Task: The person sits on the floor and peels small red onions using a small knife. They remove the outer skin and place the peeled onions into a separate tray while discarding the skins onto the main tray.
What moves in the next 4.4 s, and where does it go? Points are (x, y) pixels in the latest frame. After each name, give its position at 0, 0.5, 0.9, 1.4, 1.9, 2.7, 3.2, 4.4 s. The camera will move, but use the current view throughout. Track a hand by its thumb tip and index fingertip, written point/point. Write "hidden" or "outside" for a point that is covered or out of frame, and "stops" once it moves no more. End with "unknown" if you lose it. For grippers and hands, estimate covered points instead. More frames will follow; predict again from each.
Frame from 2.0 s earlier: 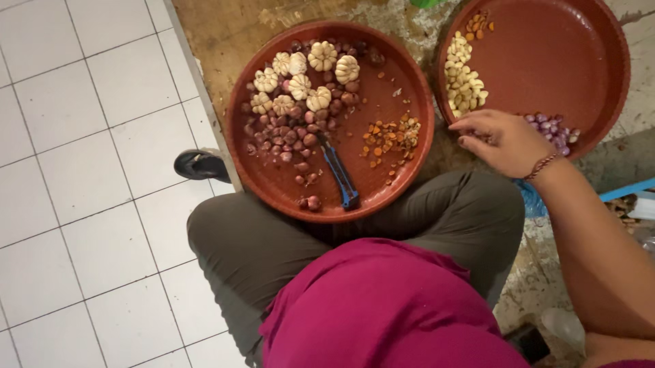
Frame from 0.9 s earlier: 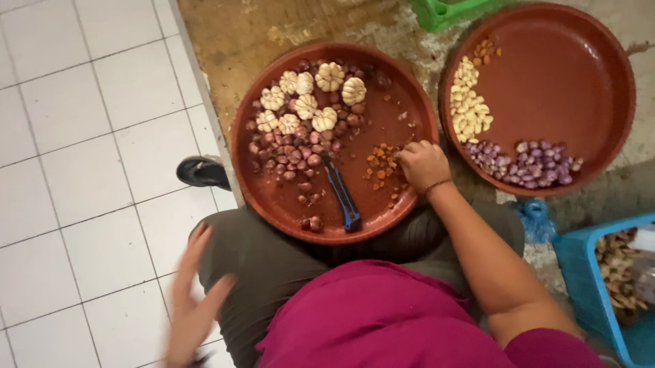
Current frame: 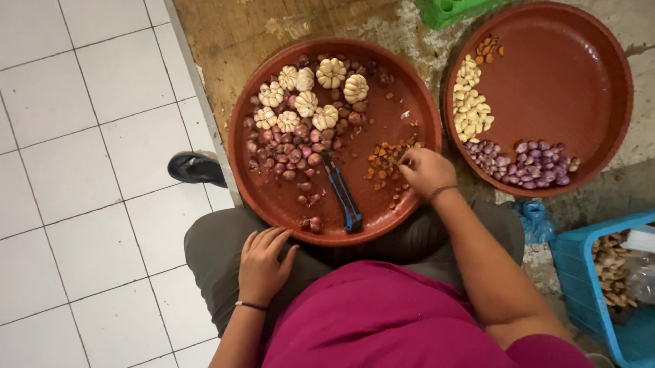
handful of orange turmeric pieces: (390, 158) (391, 167) (386, 162) (386, 152) (387, 146) (491, 56) (490, 49) (490, 49)
left hand: (293, 247)/(287, 231) (293, 246)/(287, 230) (309, 237)/(295, 199) (312, 230)/(299, 194) (309, 229)/(296, 195) (297, 252)/(282, 220) (307, 240)/(293, 212) (315, 227)/(303, 199)
right hand: (403, 167)/(406, 164) (392, 177)/(389, 173) (382, 175)/(380, 168) (393, 152)/(389, 150) (387, 147)/(387, 143) (494, 33)/(475, 40) (465, 85)/(462, 78) (388, 146)/(385, 145)

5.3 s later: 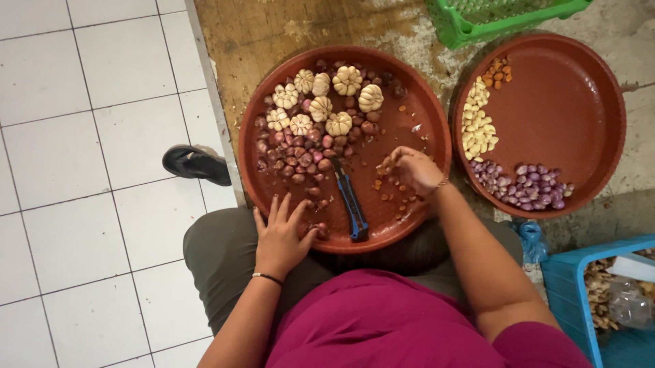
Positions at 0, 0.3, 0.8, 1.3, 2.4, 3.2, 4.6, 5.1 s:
handful of orange turmeric pieces: (392, 169) (386, 174) (402, 168) (387, 173) (377, 174) (397, 140) (416, 165) (515, 130)
left hand: (314, 231)/(305, 202) (314, 231)/(306, 202) (314, 231)/(307, 202) (315, 230)/(306, 202) (315, 232)/(306, 206) (314, 233)/(304, 209) (306, 233)/(298, 210) (296, 239)/(286, 213)
right hand: (392, 164)/(387, 160) (381, 171)/(378, 167) (403, 161)/(393, 157) (383, 174)/(384, 169) (370, 174)/(373, 169) (396, 136)/(393, 138) (408, 170)/(413, 167) (516, 120)/(506, 115)

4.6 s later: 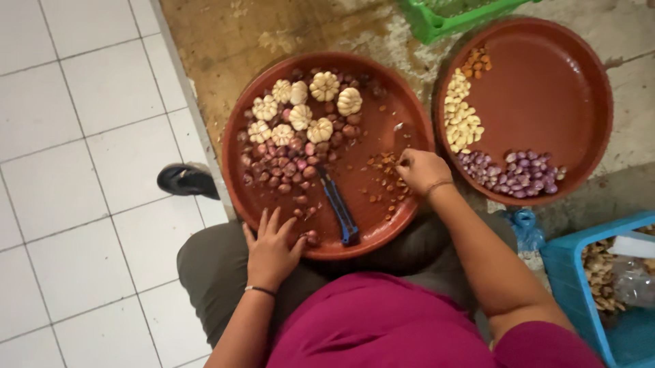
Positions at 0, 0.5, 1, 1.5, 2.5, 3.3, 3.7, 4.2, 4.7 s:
handful of orange turmeric pieces: (403, 163) (500, 118) (477, 61) stops
handful of orange turmeric pieces: hidden hidden hidden hidden (409, 168) (434, 159) (414, 161) (419, 166) (415, 171)
left hand: (303, 240)/(293, 218) (294, 246)/(281, 222) (282, 263)/(268, 237) (281, 263)/(269, 235) (303, 239)/(293, 218) stops
right hand: (400, 167)/(404, 164) (503, 107)/(493, 103) (517, 26)/(486, 36) (457, 103)/(462, 94) (413, 180)/(406, 176) (441, 151)/(430, 148) (415, 168)/(416, 166) (418, 169)/(417, 170) (417, 175)/(412, 176)

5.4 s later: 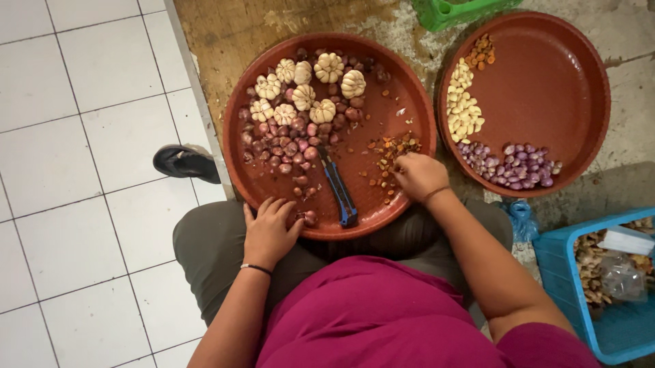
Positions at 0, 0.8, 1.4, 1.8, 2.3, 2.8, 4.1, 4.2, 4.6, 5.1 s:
handful of orange turmeric pieces: (397, 167) (400, 165) (395, 165) (419, 166) (394, 170) (393, 170) (386, 170) (380, 173) (379, 175) (371, 169)
right hand: (397, 173)/(398, 168) (399, 167)/(397, 163) (394, 167)/(393, 164) (414, 154)/(411, 163) (390, 172)/(393, 170) (392, 168)/(391, 170) (384, 173)/(380, 171) (377, 178)/(375, 175) (372, 182)/(374, 180) (365, 174)/(365, 167)

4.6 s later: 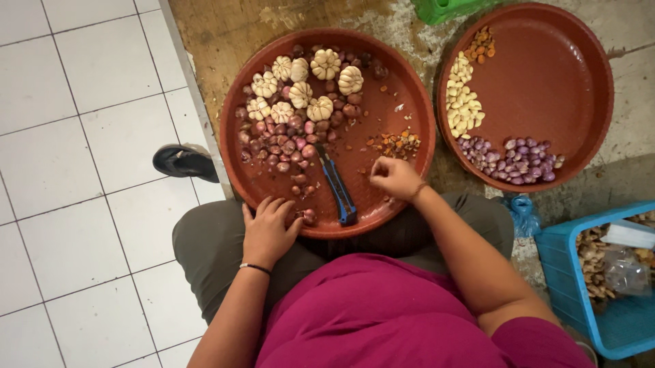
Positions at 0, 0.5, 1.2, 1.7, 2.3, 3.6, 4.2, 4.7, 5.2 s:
handful of orange turmeric pieces: (379, 172) (371, 165) (419, 157) (492, 83) (481, 46) stops
left hand: (300, 220)/(290, 202) (299, 219)/(289, 202) (294, 225)/(285, 207) (282, 238)/(271, 220) (289, 237)/(278, 220) (303, 215)/(295, 200) stops
right hand: (372, 179)/(374, 176) (365, 170)/(364, 163) (419, 151)/(418, 147) (498, 72)/(487, 69) (521, 40)/(512, 39) (394, 136)/(392, 131) (397, 139)/(396, 135) (402, 144)/(399, 140) (389, 143)/(386, 139)

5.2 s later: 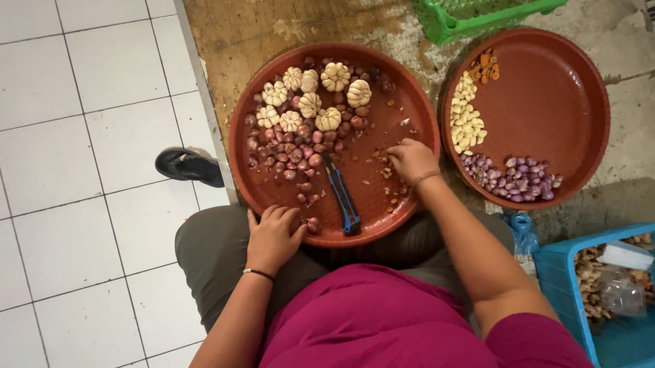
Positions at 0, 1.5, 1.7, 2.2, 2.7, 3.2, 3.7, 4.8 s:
blue and black utility knife: (342, 196) (342, 196) (342, 196) (342, 196) (342, 196) (338, 193) (397, 202) (401, 218)
round brown tray of unpeeled shallots and garlic bulbs: (335, 145) (335, 145) (335, 145) (335, 145) (335, 145) (335, 145) (335, 148) (355, 124)
handful of orange turmeric pieces: (389, 154) (404, 160) (445, 151) (486, 65) stops
left hand: (303, 226)/(295, 210) (297, 230)/(289, 214) (295, 233)/(286, 216) (288, 237)/(282, 225) (293, 233)/(285, 222) (290, 205)/(269, 179) (263, 171)/(230, 146) (284, 187)/(261, 156)
right hand: (391, 156)/(389, 152) (404, 162)/(401, 159) (444, 137)/(443, 135) (533, 53)/(519, 50) (394, 163)/(392, 141) (336, 193)/(339, 162) (386, 167)/(384, 136) (371, 179)/(367, 152)

